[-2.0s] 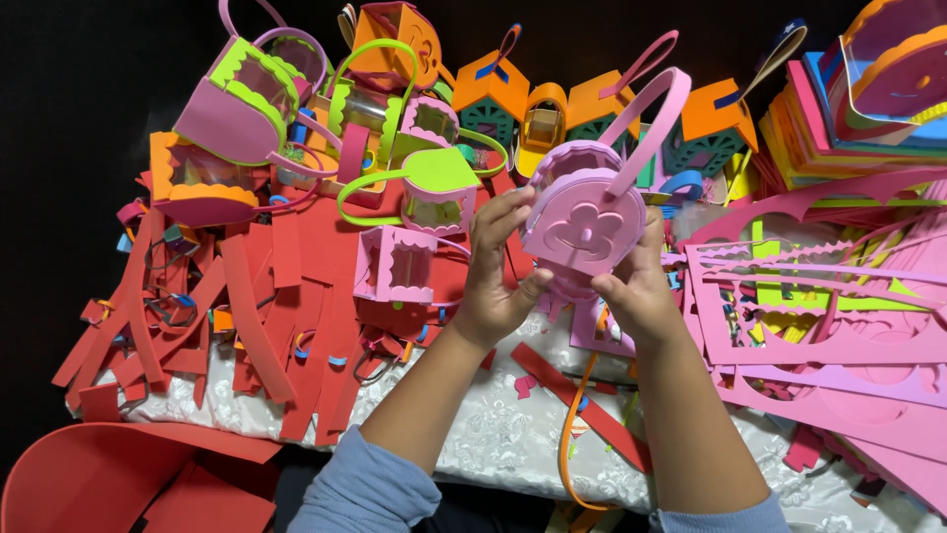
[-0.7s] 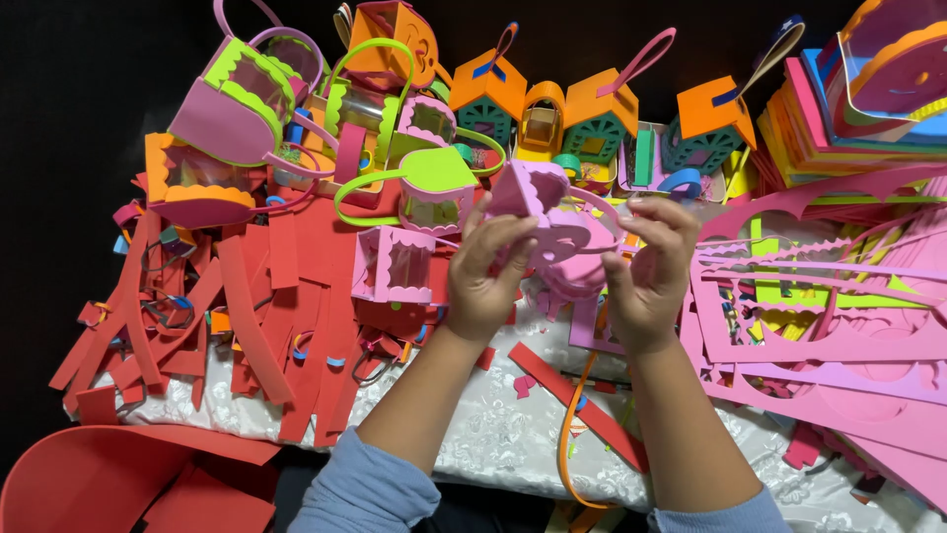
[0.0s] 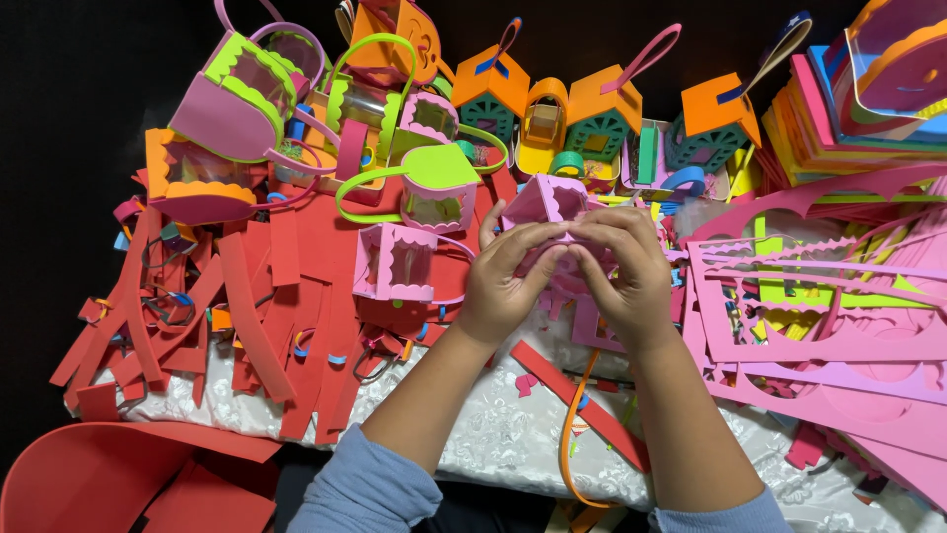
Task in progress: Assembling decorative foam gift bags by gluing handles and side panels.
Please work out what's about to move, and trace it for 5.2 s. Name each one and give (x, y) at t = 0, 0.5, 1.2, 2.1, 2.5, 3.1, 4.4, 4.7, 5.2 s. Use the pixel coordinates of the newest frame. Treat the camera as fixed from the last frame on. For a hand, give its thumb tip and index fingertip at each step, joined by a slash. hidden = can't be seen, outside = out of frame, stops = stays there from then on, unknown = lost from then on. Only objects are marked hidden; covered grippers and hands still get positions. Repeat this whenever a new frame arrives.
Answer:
pink foam gift bag with handle: (547, 212) (550, 211) (515, 196) (541, 208) (538, 205) (538, 200) (546, 214) stops
small white glue bottle: hidden hidden hidden (692, 195) (700, 192) (694, 194) (666, 223) (661, 225) (657, 224)
left hand: (563, 249)/(564, 228) (561, 249)/(569, 236) (507, 219)/(506, 207) (545, 242)/(543, 226) (536, 230)/(530, 201) (503, 229)/(503, 187) (559, 242)/(563, 214) stops
right hand: (570, 243)/(571, 224) (568, 248)/(590, 231) (658, 219)/(672, 183) (699, 194)/(705, 185) (702, 191)/(712, 188) (695, 194)/(705, 189) (676, 224)/(665, 204) (669, 228)/(664, 212) (660, 228)/(660, 214)

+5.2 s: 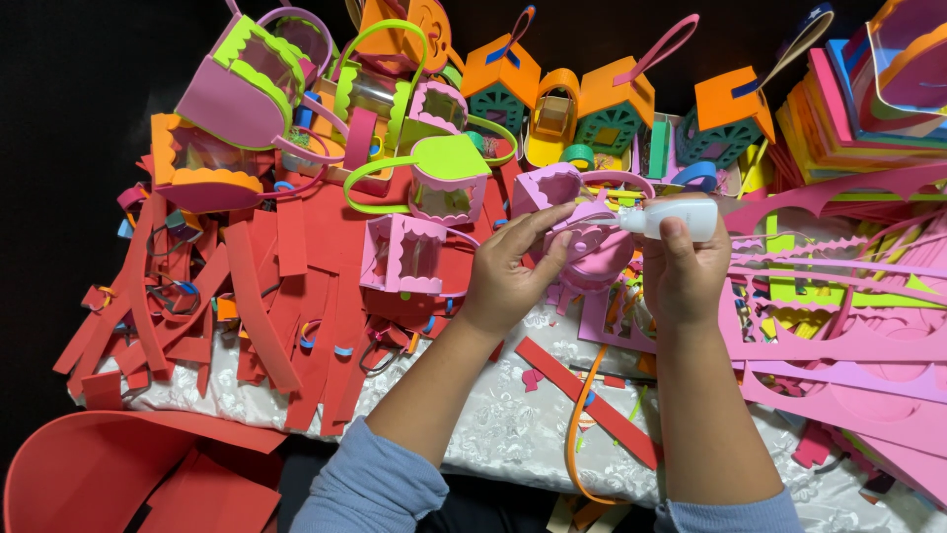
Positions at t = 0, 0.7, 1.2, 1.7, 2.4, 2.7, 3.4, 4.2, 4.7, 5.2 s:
small white glue bottle: (669, 219) (661, 223) (721, 195) hidden hidden hidden hidden hidden hidden hidden
left hand: (573, 235)/(578, 210) (573, 235)/(578, 209) (554, 231)/(553, 201) (548, 225)/(543, 193) (578, 240)/(581, 209) (576, 241)/(581, 209) (575, 237)/(579, 218) (549, 224)/(550, 211) (550, 225)/(549, 211) (563, 233)/(562, 217)
right hand: (672, 223)/(672, 208) (662, 228)/(662, 215) (733, 188)/(762, 195) (627, 224)/(642, 202) (587, 239)/(591, 210) (584, 237)/(581, 219) (590, 229)/(577, 221) (549, 286)/(586, 202) (542, 270)/(582, 197) (546, 269)/(572, 204)

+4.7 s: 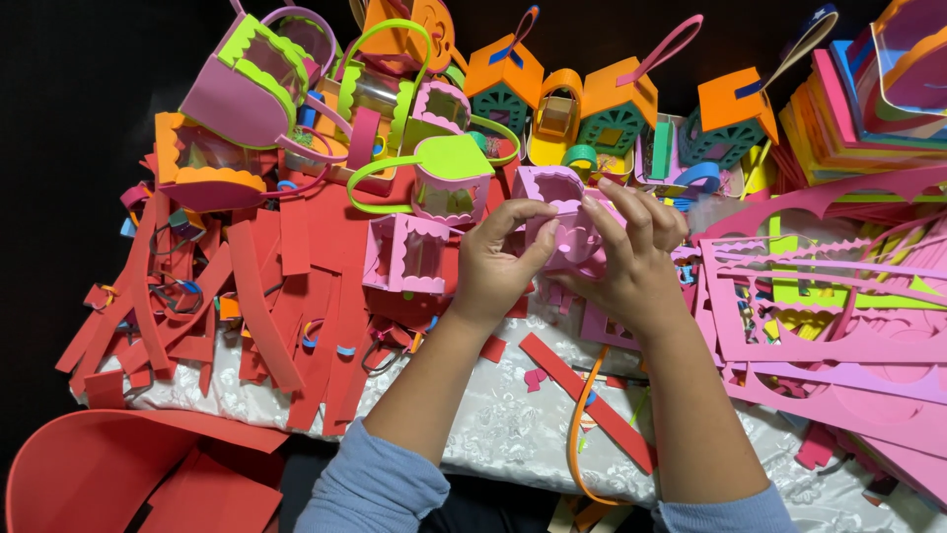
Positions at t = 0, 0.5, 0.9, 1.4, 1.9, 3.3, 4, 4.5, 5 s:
pink foam gift bag with handle: (556, 212) (545, 213) (544, 214) (543, 215) (543, 212) (339, 76) (327, 126) stops
pink foam gift bag with flower panel: (602, 260) (602, 260) (602, 260) (602, 260) (602, 260) (602, 260) (602, 260) (598, 232) (560, 207)
left hand: (552, 225)/(551, 212) (565, 234)/(564, 217) (553, 232)/(562, 222) (530, 226)/(557, 228) (528, 223)/(553, 219) (425, 194)/(427, 146) (458, 236)/(448, 227) (612, 273)/(590, 198) (545, 212)/(529, 167)
right hand: (544, 271)/(585, 198) (548, 270)/(575, 205) (546, 272)/(571, 210) (542, 272)/(566, 211) (544, 270)/(569, 205) (714, 203)/(732, 184) (685, 221)/(691, 192) (689, 215)/(692, 188) (703, 216)/(698, 189)

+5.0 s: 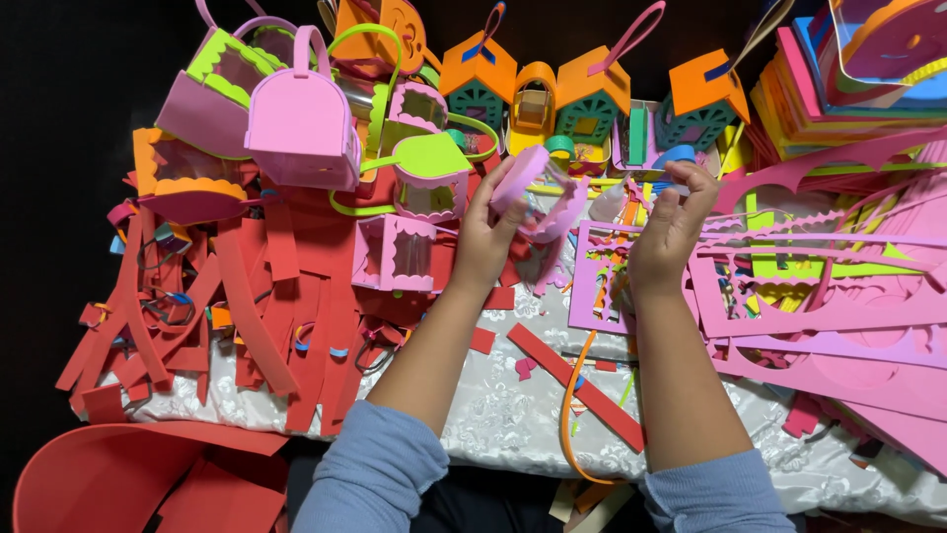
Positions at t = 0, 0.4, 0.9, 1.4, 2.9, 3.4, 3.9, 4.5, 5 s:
pink foam gift bag with flower panel: (539, 195) (535, 194) (537, 173) (557, 187) (556, 202) (557, 202) (555, 203) (550, 198) (548, 195)
bunch of pink foam cutout sheets: (806, 275) (806, 275) (806, 275) (806, 275) (829, 284) (830, 269) (882, 231) (857, 242) (793, 229)
left hand: (525, 201)/(507, 158) (485, 184)/(518, 185) (491, 196)/(507, 180) (532, 209)/(496, 147) (544, 213)/(517, 163) (547, 213)/(520, 163) (543, 214)/(518, 165) (553, 225)/(520, 169) (560, 265)/(532, 266)
right hand: (677, 194)/(672, 169) (627, 218)/(614, 184) (589, 214)/(581, 184) (602, 200)/(589, 198) (765, 257)/(737, 250) (798, 238)/(783, 233) outside (913, 140)/(923, 142) (802, 183)/(791, 169)

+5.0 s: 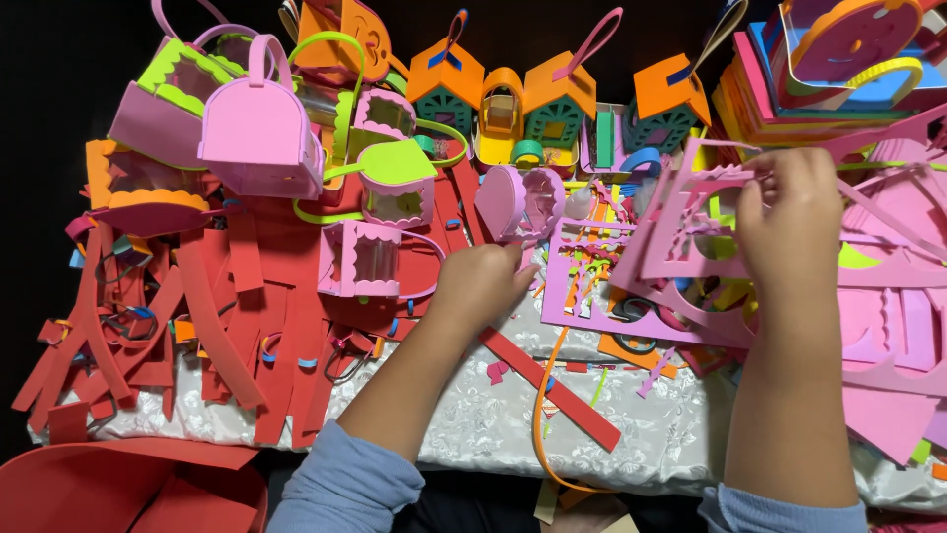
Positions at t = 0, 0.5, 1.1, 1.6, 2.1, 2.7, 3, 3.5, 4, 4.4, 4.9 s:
pink foam gift bag with flower panel: (519, 203) (519, 203) (519, 203) (518, 205) (518, 224) (495, 212) (483, 205) (528, 233) (532, 238) (539, 250) (540, 251)
small white glue bottle: (579, 203) (579, 203) (579, 203) (579, 203) (579, 203) (579, 203) (578, 207) (603, 197) (619, 196) (630, 199) (626, 201)
bunch of pink foam cutout sheets: (755, 230) (757, 242) (766, 245) stops
pink foam handle strip: (527, 258) (527, 251) (546, 237) (592, 224) (606, 196) (566, 222) (514, 250) stops
left hand: (534, 269)/(507, 270) (528, 266)/(509, 269) (524, 266)/(524, 269) (537, 242)/(504, 183) (495, 216)/(508, 176) (433, 187)/(489, 170) (432, 186)/(466, 173) (512, 225)/(516, 179) (512, 222)/(514, 181) (523, 228)/(523, 200) (523, 227)/(524, 200)
right hand: (761, 185)/(751, 171) (620, 238)/(612, 217) (573, 218)/(560, 196) (612, 201)/(596, 196) (614, 194)/(618, 174) (603, 202)/(586, 189) (568, 226)/(582, 192) (616, 200)/(599, 167) (617, 204)/(613, 191) (632, 201)/(631, 193) (624, 205)/(623, 197)

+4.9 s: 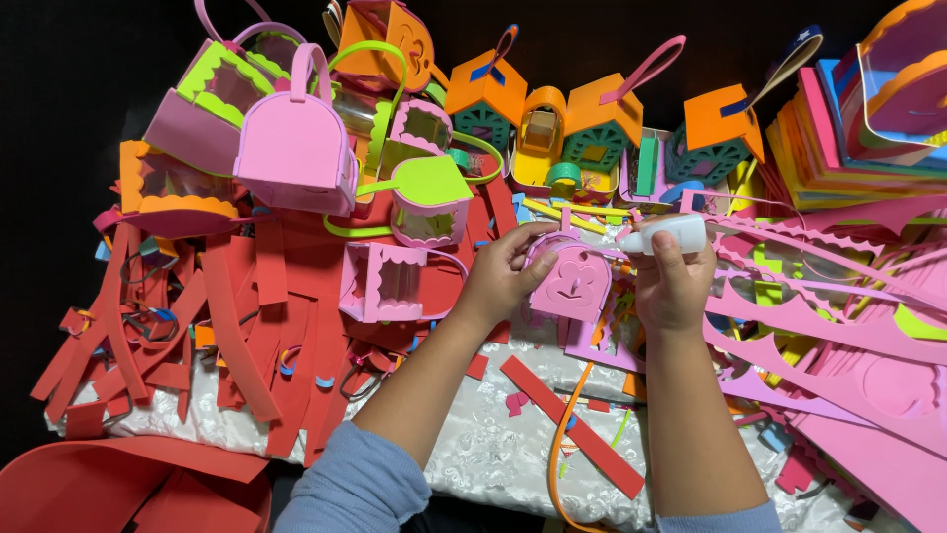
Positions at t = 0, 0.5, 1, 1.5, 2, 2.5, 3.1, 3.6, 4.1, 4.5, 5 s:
pink foam gift bag with flower panel: (568, 277) (567, 276) (567, 277) (560, 266) (518, 219) (520, 219) (563, 277) (570, 285) stops
small white glue bottle: (666, 235) (666, 235) (666, 236) (689, 225) (611, 232) (605, 232) (605, 232) (605, 232) hidden hidden hidden
pink foam handle strip: (564, 332) (564, 332) (564, 332) (564, 332) (564, 332) (565, 280) (656, 191) (690, 187) (642, 145) (631, 145) (613, 142)
left hand: (554, 253)/(556, 223) (555, 253)/(558, 225) (554, 253)/(556, 225) (534, 241)/(548, 220) (454, 199)/(505, 198) (476, 199)/(509, 193) (547, 247)/(565, 222) (564, 266)/(567, 234) stops
right hand: (661, 236)/(659, 226) (660, 235)/(659, 226) (662, 235)/(659, 227) (690, 222)/(688, 214) (605, 242)/(620, 222) (555, 308)/(580, 310) (659, 241)/(655, 239) (626, 249)/(629, 234) (596, 252)/(617, 185) (598, 251)/(626, 178) (597, 251)/(644, 174)

